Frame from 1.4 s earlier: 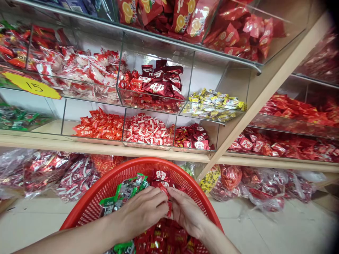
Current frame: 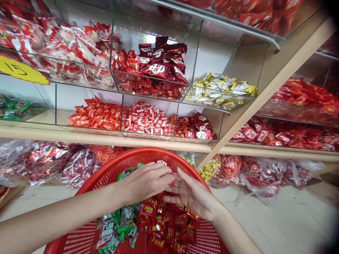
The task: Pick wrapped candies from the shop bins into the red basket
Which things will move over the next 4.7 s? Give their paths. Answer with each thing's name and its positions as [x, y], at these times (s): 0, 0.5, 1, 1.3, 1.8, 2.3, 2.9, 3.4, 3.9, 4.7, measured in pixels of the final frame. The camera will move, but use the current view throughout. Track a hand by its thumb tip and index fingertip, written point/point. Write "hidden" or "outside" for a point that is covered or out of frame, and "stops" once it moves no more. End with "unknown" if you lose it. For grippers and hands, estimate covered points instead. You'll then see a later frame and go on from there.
small red wrapped candy with yellow lettering: [173, 183] [195, 185] [203, 184] [201, 187] [196, 188] [192, 187] [188, 190] [187, 191] [184, 182] [189, 188]
left hand: [168, 184]/[174, 181] [175, 196]/[178, 193] [200, 208]/[198, 208] [199, 207]/[201, 203] [204, 217]/[203, 204] [199, 199]/[202, 185] [190, 194]/[192, 187] [188, 203]/[195, 174] [188, 191]/[186, 184] [188, 192]/[197, 183]
right hand: [180, 169]/[166, 174] [198, 186]/[198, 183] [208, 189]/[208, 175] [207, 188]/[203, 178] [205, 188]/[201, 177] [200, 189]/[196, 171] [196, 190]/[191, 188] [191, 183]/[189, 184] [192, 186]/[186, 180] [194, 185]/[187, 182]

